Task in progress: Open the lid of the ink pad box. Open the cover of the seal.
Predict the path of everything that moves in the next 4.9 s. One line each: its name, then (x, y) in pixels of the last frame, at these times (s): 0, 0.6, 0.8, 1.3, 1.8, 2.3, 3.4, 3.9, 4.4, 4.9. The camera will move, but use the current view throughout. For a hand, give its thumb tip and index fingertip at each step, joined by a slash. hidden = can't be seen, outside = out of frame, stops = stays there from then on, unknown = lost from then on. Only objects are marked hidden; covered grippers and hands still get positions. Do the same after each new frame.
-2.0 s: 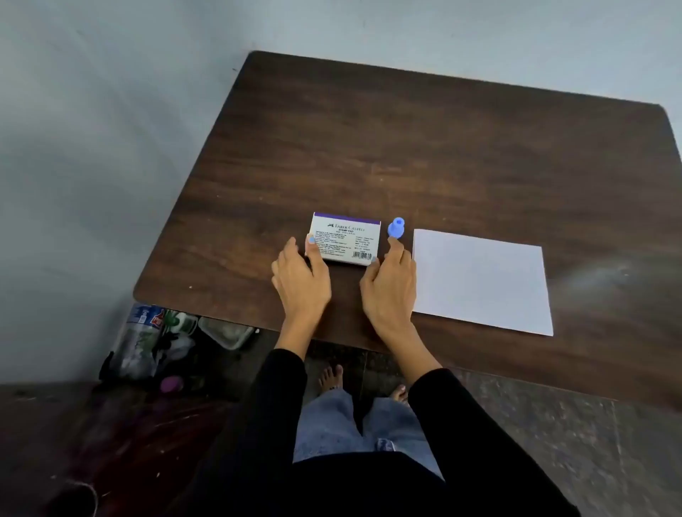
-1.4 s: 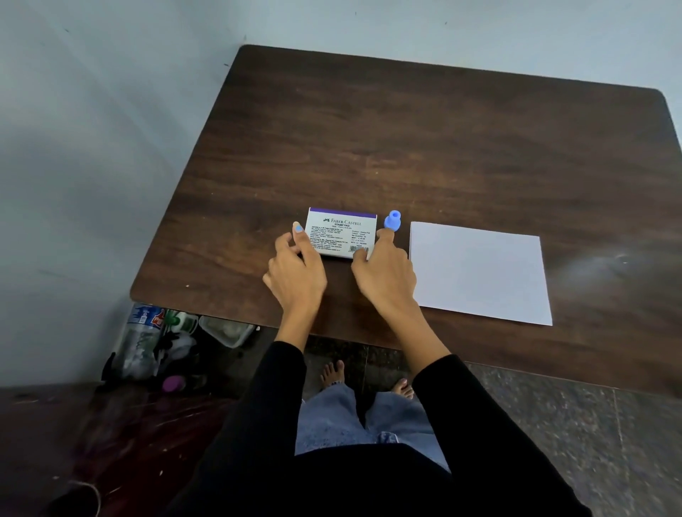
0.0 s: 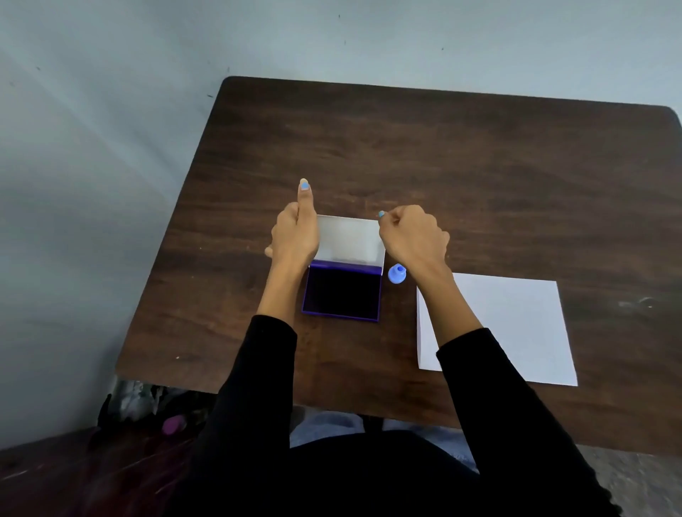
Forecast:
small blue seal stamp: (397, 272) (397, 272) (397, 272) (397, 272) (395, 276) (407, 258) (415, 258) (418, 256) (431, 252) (430, 251)
round blue seal cap: (396, 277) (396, 277) (396, 277) (396, 277) (392, 282) (397, 262) (406, 269) (405, 279) (409, 311) (413, 323)
left hand: (299, 181)/(316, 214) (307, 189)/(322, 209) (332, 217)/(339, 216) (386, 296)/(377, 273) (389, 301)/(379, 277) (401, 277)/(385, 255) (408, 277)/(394, 258) (412, 283)/(402, 264) (408, 310)/(405, 289) (396, 314)/(317, 266)
right hand: (385, 210)/(385, 234) (405, 201)/(402, 199) (424, 211)/(418, 205) (406, 278)/(401, 269) (400, 280)/(402, 281) (416, 256)/(411, 251) (416, 263)/(413, 250) (423, 265)/(417, 243) (436, 260)/(435, 244) (441, 250)/(431, 244)

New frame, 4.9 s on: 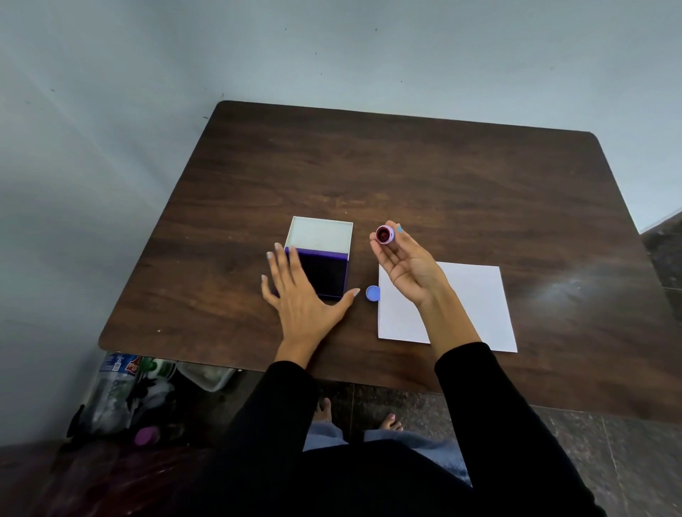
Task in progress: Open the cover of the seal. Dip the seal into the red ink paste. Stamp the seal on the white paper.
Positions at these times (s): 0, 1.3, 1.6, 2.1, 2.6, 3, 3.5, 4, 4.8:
small blue seal stamp: (386, 233) (315, 253) (308, 266) (308, 266) (308, 267) (352, 222) (425, 227) (426, 242) (399, 255)
left hand: (357, 288)/(289, 248) (338, 294)/(278, 252) (330, 290)/(278, 252) (329, 290)/(278, 250) (330, 290)/(278, 252) (342, 290)/(332, 255) (348, 284)/(355, 269) (388, 291)/(383, 253) (385, 289)/(381, 254)
right hand: (392, 230)/(384, 225) (314, 251)/(316, 237) (307, 265)/(307, 253) (305, 269)/(312, 259) (307, 268)/(312, 259) (348, 222)/(355, 217) (428, 222)/(429, 223) (432, 242)/(422, 243) (399, 254)/(409, 247)

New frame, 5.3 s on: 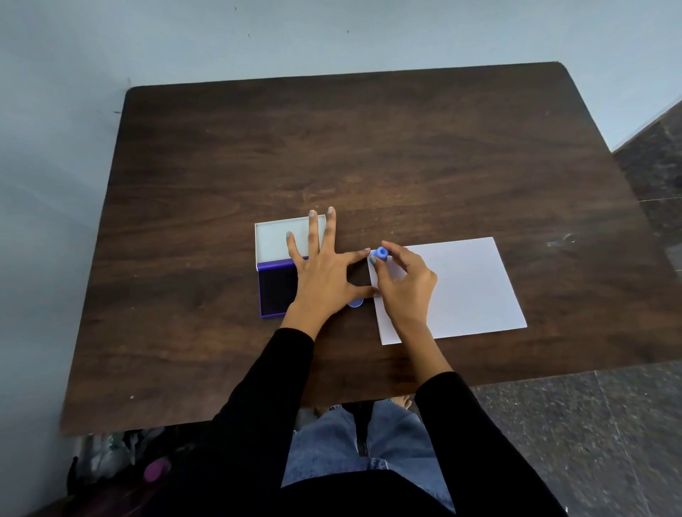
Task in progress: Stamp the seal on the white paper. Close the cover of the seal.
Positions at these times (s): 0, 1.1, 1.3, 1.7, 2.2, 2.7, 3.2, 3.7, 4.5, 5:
small blue seal stamp: (379, 254) (378, 255) (377, 254) (443, 211) (478, 195) (491, 191) (467, 169) (354, 196) (349, 204) (351, 213)
round blue seal cap: (355, 303) (355, 303) (355, 303) (355, 303) (355, 303) (362, 303) (362, 260) (345, 217) stops
left hand: (375, 286)/(368, 247) (377, 284)/(369, 252) (378, 284)/(369, 257) (381, 289)/(369, 249) (379, 284)/(358, 254) (363, 301)/(346, 283) (358, 249)/(351, 249) (349, 217)/(337, 214) (347, 222)/(329, 202) (343, 231)/(330, 210)
right hand: (376, 258)/(386, 243) (374, 253)/(383, 247) (373, 252)/(382, 248) (438, 205)/(450, 205) (473, 188)/(480, 193) (491, 186)/(493, 190) (465, 166)/(470, 167) (357, 199)/(354, 191) (351, 210)/(345, 196) (352, 217)/(345, 204)

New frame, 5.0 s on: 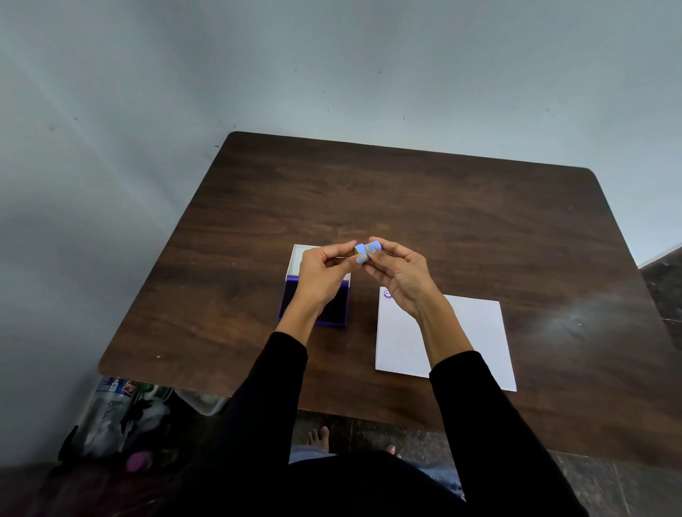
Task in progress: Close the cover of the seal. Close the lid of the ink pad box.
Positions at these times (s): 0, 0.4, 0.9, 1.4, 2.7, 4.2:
white hinged lid of ink pad box: (306, 256) (306, 256) (306, 256) (315, 254) (305, 279) (314, 301)
small blue seal stamp: (371, 248) (366, 255) (365, 299) stops
round blue seal cap: (360, 250) (357, 260) (364, 305) stops
left hand: (360, 260)/(355, 243) (352, 270)/(343, 249) (311, 252)/(308, 246) (285, 221)/(290, 248) (262, 228)/(270, 267) (281, 264)/(285, 300)
right hand: (370, 250)/(367, 240) (363, 260)/(366, 247) (368, 306)/(361, 291) (348, 250)/(355, 252) (350, 272)/(349, 268) (366, 303)/(362, 288)

